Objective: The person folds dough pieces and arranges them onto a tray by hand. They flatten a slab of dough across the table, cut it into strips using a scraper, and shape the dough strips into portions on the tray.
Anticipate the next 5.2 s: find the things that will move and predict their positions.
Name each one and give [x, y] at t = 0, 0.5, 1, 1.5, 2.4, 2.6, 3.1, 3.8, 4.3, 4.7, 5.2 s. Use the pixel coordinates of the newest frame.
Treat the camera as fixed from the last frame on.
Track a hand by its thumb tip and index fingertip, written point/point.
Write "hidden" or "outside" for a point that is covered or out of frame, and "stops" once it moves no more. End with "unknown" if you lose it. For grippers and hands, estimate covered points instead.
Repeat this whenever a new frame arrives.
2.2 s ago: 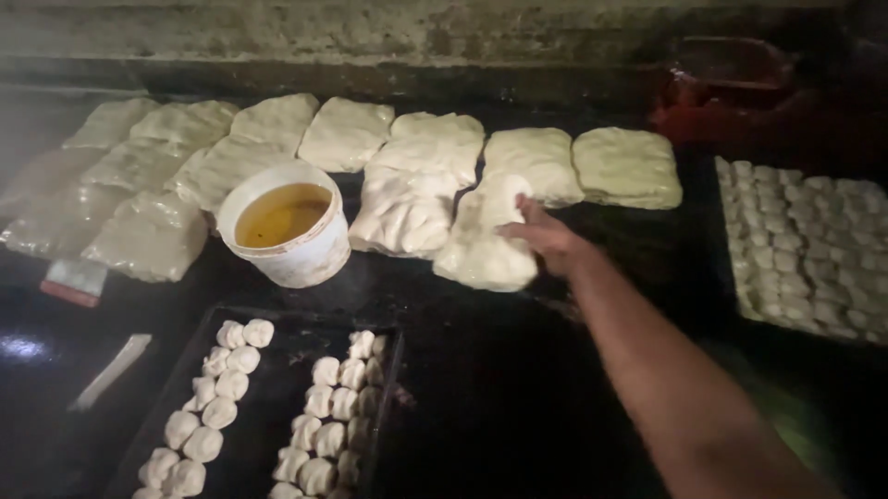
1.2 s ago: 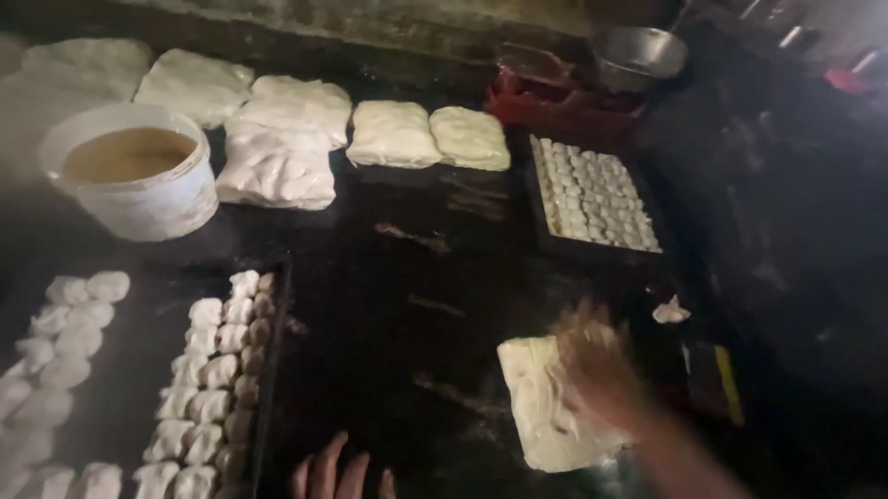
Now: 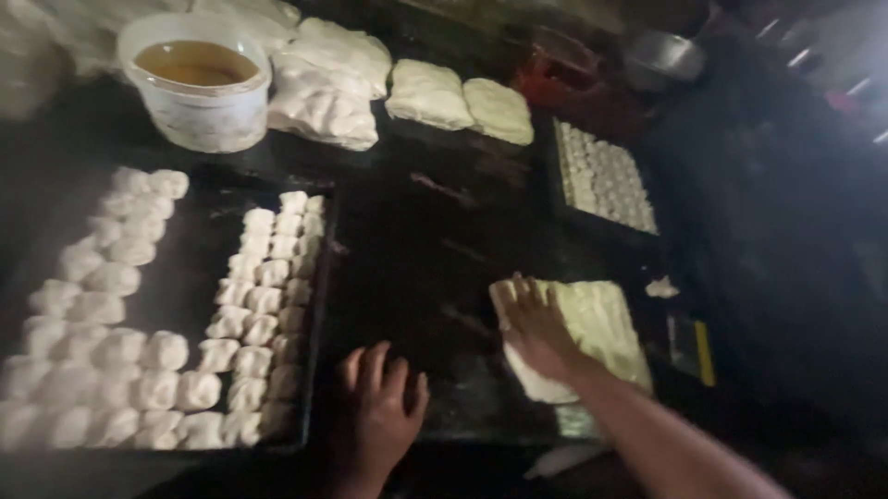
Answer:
pale dough slab: [576, 340] [557, 350] [570, 330] [571, 337] [629, 329] [598, 304] [549, 321] [545, 318] [558, 312] [569, 313] [546, 320]
left hand: [420, 380]/[401, 366] [501, 356]/[483, 318] [572, 364]/[571, 320] [563, 425]/[554, 377] [524, 310]/[490, 280] [523, 265]/[494, 250] [511, 333]/[489, 320] [497, 329]/[470, 318] [466, 327]/[449, 313] [512, 286]/[486, 250] [523, 304]/[515, 263]
right hand: [516, 324]/[511, 284] [562, 289]/[558, 268] [595, 356]/[585, 315] [633, 400]/[615, 379] [720, 338]/[702, 312] [698, 289]/[664, 282] [587, 345]/[597, 334] [559, 319]/[566, 287] [491, 329]/[485, 286] [504, 285]/[497, 244] [552, 298]/[566, 271]

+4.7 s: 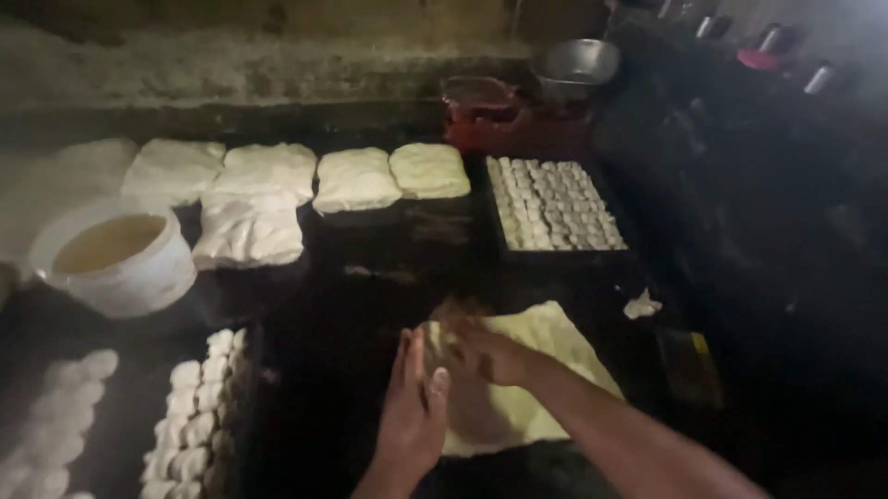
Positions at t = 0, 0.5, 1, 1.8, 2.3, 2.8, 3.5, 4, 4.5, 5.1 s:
pale dough slab: [516, 381] [508, 389] [508, 360] [519, 392] [507, 412] [509, 371] [531, 383] [525, 371] stops
metal scraper with yellow handle: [690, 367] [690, 367] [690, 367] [690, 367] [690, 367] [690, 367] [690, 367] [690, 367] [700, 352] [781, 462]
left hand: [444, 369]/[418, 333] [485, 372]/[471, 328] [481, 397]/[466, 350] [526, 402]/[513, 357] [488, 366]/[479, 332] [466, 403]/[451, 360] [422, 425]/[408, 396] outside outside outside
right hand: [464, 354]/[447, 313] [528, 351]/[541, 315] [566, 370]/[570, 327] [514, 406]/[504, 359] [526, 349]/[529, 313] [572, 381]/[568, 338] [475, 467]/[465, 427] [709, 386]/[716, 366] [716, 364]/[725, 364] [794, 497]/[789, 489]

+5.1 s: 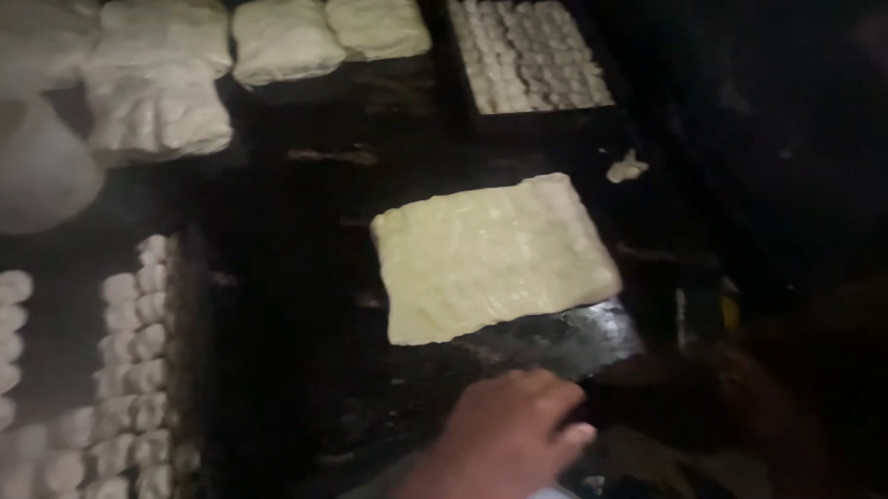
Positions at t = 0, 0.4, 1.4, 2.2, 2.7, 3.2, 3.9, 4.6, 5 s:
metal scraper with yellow handle: [705, 313] [559, 365] [336, 409] [258, 276] [219, 356] [174, 315] [270, 406] [305, 294] [320, 375]
left hand: [589, 433]/[575, 394] [523, 380]/[514, 317] [383, 398]/[349, 350] [321, 406]/[271, 376] [317, 425]/[272, 392] [321, 407]/[276, 376] [323, 408]/[284, 378] [314, 405]/[273, 377] [308, 407]/[268, 382]
right hand: [708, 339]/[702, 333] [587, 389]/[576, 348] [463, 315]/[469, 283] [353, 199]/[352, 154] [370, 252]/[375, 206] [391, 212]/[387, 140] [426, 279]/[419, 222] [427, 226]/[416, 168] [466, 276]/[451, 222]

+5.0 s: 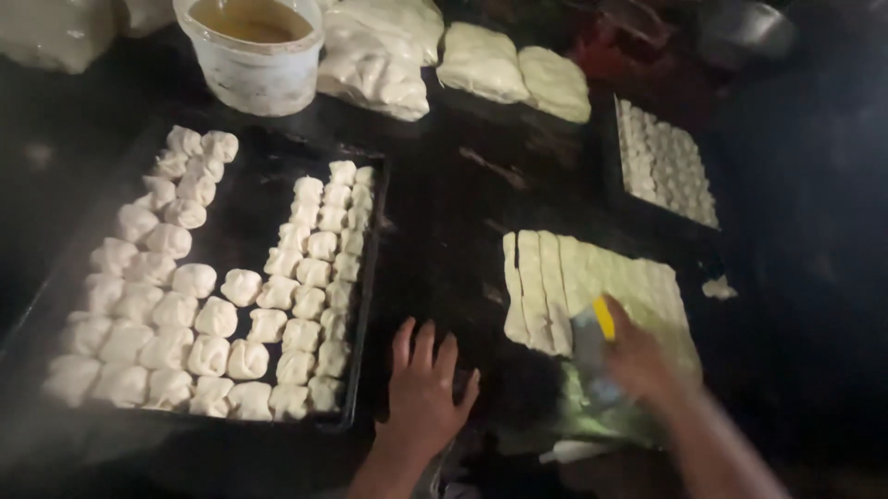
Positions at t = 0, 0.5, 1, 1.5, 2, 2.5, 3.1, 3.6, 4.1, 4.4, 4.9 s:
metal scraper with yellow handle: [594, 347] [600, 243] [612, 346] [617, 252] [638, 368] [640, 267] [645, 373] [669, 345] [658, 365] [687, 290] [673, 329]
left hand: [473, 372]/[451, 334] [472, 375]/[451, 332] [469, 373]/[448, 332] [473, 376]/[452, 335] [471, 376]/[450, 336] [472, 375]/[451, 337] [465, 383]/[444, 346] [466, 381]/[445, 342] [457, 382]/[438, 346] stops
right hand: [604, 334]/[610, 283] [604, 241]/[623, 204] [616, 333]/[620, 283] [618, 252]/[638, 221] [641, 350]/[641, 301] [651, 272]/[659, 234] [661, 368]/[677, 319] [669, 317]/[670, 276] [670, 360]/[683, 317] [706, 281]/[720, 242] [680, 341]/[684, 298]

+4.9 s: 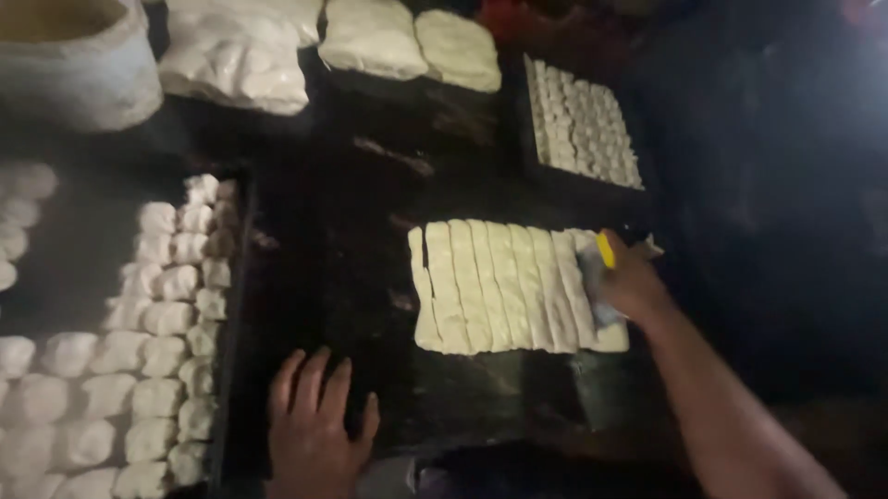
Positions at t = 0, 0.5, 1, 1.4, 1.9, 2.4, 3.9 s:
metal scraper with yellow handle: [598, 277] [655, 256] [614, 237] [635, 300] [625, 272] [531, 304] [531, 304]
long dough strip: hidden hidden [598, 293] [598, 293] [598, 302] [598, 310] [613, 404]
left hand: [369, 399]/[346, 365] [364, 406]/[338, 373] [362, 419]/[334, 380] [361, 406]/[338, 368] [367, 405]/[341, 370] [522, 386]/[514, 351] [576, 416]/[572, 394]
right hand: [608, 287]/[607, 241] [663, 251]/[677, 207] [621, 239]/[618, 198] [628, 291]/[622, 249] [649, 254]/[636, 229] [603, 267]/[594, 241] [652, 438]/[640, 404]

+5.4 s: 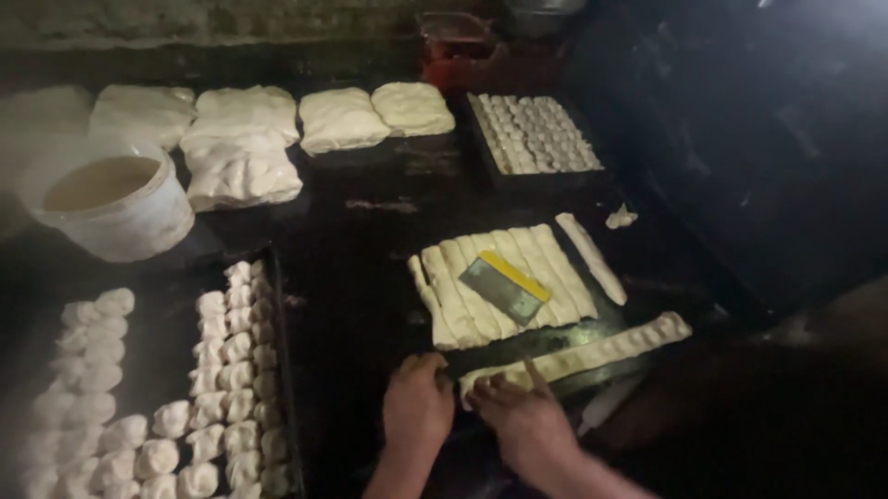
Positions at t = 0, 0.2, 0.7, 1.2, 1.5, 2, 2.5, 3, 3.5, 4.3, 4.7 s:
metal scraper with yellow handle: [504, 287] [498, 283] [532, 358] [552, 372] [589, 364] [651, 348] [604, 268] [512, 279] stops
small dough piece: hidden hidden hidden [469, 387] [474, 386] [473, 391] [480, 402] [469, 406] [438, 442] [395, 427] [367, 430]
left hand: [443, 377]/[445, 362] [461, 385]/[453, 365] [461, 391]/[455, 382] [458, 389]/[452, 380] [460, 385]/[455, 379] [464, 394]/[456, 380] [473, 408]/[466, 390] [470, 413]/[453, 391] [427, 430]/[432, 414] [401, 440]/[413, 425] [375, 429]/[385, 419]
right hand: [502, 417]/[473, 393] [506, 320]/[503, 307] [526, 342]/[543, 297] [539, 357]/[541, 309] [588, 353]/[588, 310] [655, 325]/[656, 296] [607, 258]/[614, 232] [472, 398]/[461, 388] [461, 460]/[446, 445] [435, 439]/[420, 430] [436, 366]/[425, 349]

